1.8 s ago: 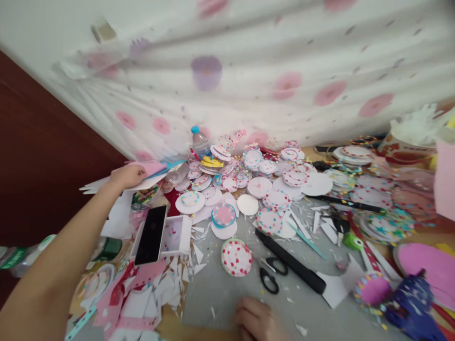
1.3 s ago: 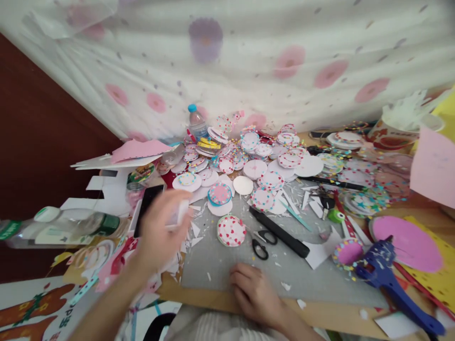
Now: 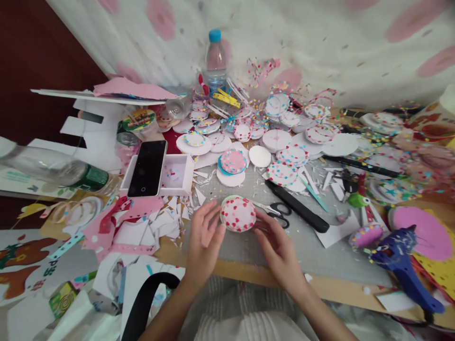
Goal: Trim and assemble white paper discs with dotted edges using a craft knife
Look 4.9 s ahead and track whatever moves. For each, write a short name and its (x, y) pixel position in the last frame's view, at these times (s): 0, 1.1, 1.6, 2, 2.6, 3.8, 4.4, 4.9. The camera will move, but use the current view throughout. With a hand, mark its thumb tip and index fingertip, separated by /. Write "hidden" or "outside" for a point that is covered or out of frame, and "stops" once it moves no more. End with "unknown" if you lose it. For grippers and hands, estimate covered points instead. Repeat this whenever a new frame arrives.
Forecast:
layered disc with red hearts and green base: (237, 214) (254, 253) (258, 266) (259, 271) (252, 257) (228, 218) (230, 225) (232, 226)
left hand: (222, 224)/(215, 204) (239, 263)/(236, 223) (239, 269)/(245, 241) (236, 266)/(250, 245) (247, 270)/(242, 236) (224, 246)/(231, 203) (224, 253)/(234, 206) (222, 257)/(232, 208)
right hand: (257, 230)/(253, 213) (281, 263)/(288, 250) (271, 274)/(262, 243) (269, 278)/(266, 247) (264, 263)/(258, 245) (301, 228)/(287, 223) (295, 229)/(283, 224) (295, 227)/(284, 227)

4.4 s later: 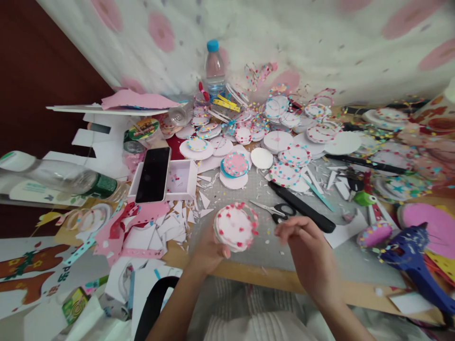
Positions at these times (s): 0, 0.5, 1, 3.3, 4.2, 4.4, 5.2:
layered disc with red hearts and green base: (235, 227) (237, 228) (232, 210) hidden hidden hidden hidden
large yellow disc: hidden hidden hidden (224, 108) (234, 230) (240, 234) (228, 248)
small yellow disc with colorful dots: hidden hidden hidden (228, 92) (239, 219) (239, 222) (240, 233)
left hand: (230, 255)/(238, 209) (228, 259)/(236, 210) (233, 225)/(226, 197) (193, 100)/(205, 96) (233, 238)/(222, 205) (244, 246)/(222, 211) (232, 255)/(229, 218)
right hand: (299, 229)/(288, 225) (299, 228)/(289, 228) (268, 236)/(257, 232) unknown

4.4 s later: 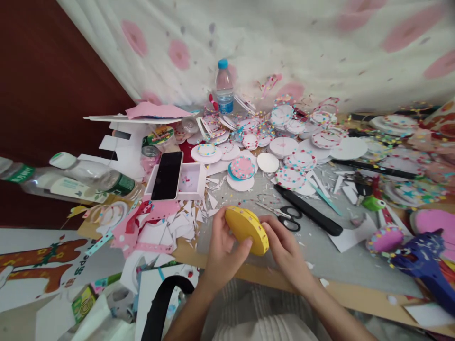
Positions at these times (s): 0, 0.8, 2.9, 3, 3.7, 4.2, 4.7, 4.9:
large yellow disc: (246, 230) (235, 241) (232, 233) (232, 233) (241, 225) (237, 227) (226, 224) (226, 226)
small yellow disc with colorful dots: (247, 217) (245, 224) (244, 225) (243, 226) (250, 218) (247, 220) (256, 218) (273, 203)
left hand: (250, 240)/(229, 209) (239, 246)/(236, 215) (238, 227)/(238, 213) (236, 224)/(239, 217) (243, 234)/(238, 205) (240, 233)/(237, 207) (230, 223)/(222, 210) (229, 222)/(223, 213)
right hand: (261, 224)/(252, 227) (254, 246)/(240, 224) (248, 249)/(242, 225) (250, 247)/(242, 226) (252, 241)/(244, 222) (251, 242)/(242, 228) (268, 233)/(258, 224) (282, 220)/(274, 207)

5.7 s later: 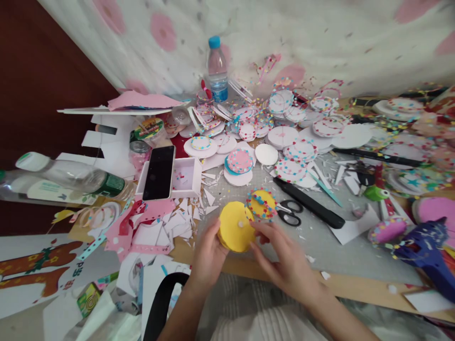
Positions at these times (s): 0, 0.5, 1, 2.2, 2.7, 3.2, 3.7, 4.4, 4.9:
large yellow disc: (237, 226) (243, 234) (248, 233) (249, 236) (247, 250) (249, 280) (241, 235) (252, 243) (246, 242)
left hand: (222, 217)/(230, 211) (244, 242)/(239, 214) (240, 234)/(242, 217) (255, 241)/(248, 220) (253, 258)/(253, 234) (257, 294)/(266, 271) (245, 244)/(243, 221) (244, 253)/(251, 229) (249, 252)/(245, 233)
right hand: (256, 244)/(249, 227) (256, 237)/(252, 231) (263, 238)/(258, 238) (269, 244)/(254, 244) (262, 260)/(254, 259) (261, 288)/(254, 289) (257, 246)/(252, 247) (257, 240)/(266, 268) (258, 252)/(274, 270)

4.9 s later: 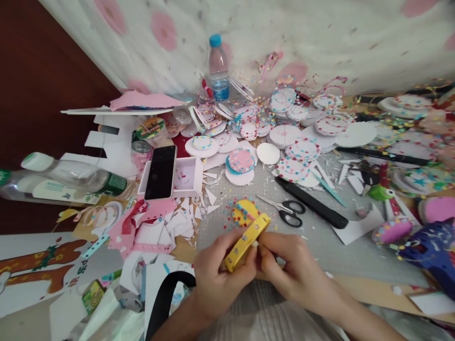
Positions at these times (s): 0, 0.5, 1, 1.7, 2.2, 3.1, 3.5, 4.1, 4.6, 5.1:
large yellow disc: (247, 242) (234, 229) (289, 253) (356, 193) (347, 189) stops
small yellow disc with colorful dots: (245, 213) (245, 213) (245, 213) (251, 210) (244, 207) (254, 218) (273, 208) (244, 198) (244, 210) (247, 200)
left hand: (251, 252)/(247, 232) (234, 225)/(225, 213) (294, 244)/(276, 219) (266, 239)/(266, 199) (247, 218)/(240, 182) (222, 179)/(245, 170) (252, 199)/(257, 205) (247, 204)/(236, 186) (238, 200)/(235, 199) (236, 200)/(237, 190)
right hand: (259, 252)/(276, 270) (287, 268)/(295, 291) (379, 299)/(350, 260) (379, 187)/(377, 180) (271, 215)/(262, 197) (255, 211)/(246, 207) (282, 191)/(263, 188) (254, 196)/(248, 186) (254, 205)/(242, 211) (254, 202)/(251, 205)

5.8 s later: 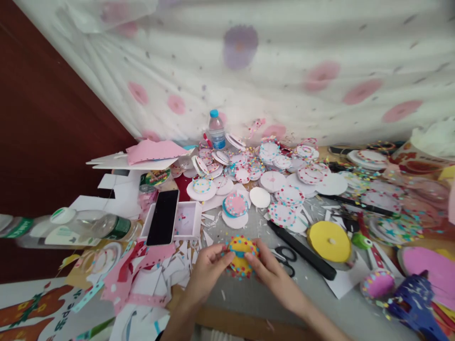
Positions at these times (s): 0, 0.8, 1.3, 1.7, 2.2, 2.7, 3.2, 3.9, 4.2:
small yellow disc with colorful dots: (241, 255) (216, 241) stops
pink and blue dotted layered disc: (235, 206) (242, 207) (245, 244) (247, 247) (245, 252) (256, 254) (251, 228) stops
left hand: (237, 252)/(240, 250) (197, 244)/(196, 231) (245, 258)/(241, 229) (246, 261)/(243, 232) (241, 247)/(246, 239) (243, 254)/(250, 261) (208, 202)/(201, 181) (206, 197)/(207, 179) (202, 196)/(196, 186)
right hand: (247, 253)/(244, 252) (245, 210)/(248, 194) (251, 261)/(251, 224) (252, 259)/(243, 228) (246, 271)/(244, 233) (257, 273)/(252, 237) (253, 240)/(246, 219) (257, 268)/(240, 256) (224, 257)/(221, 227)

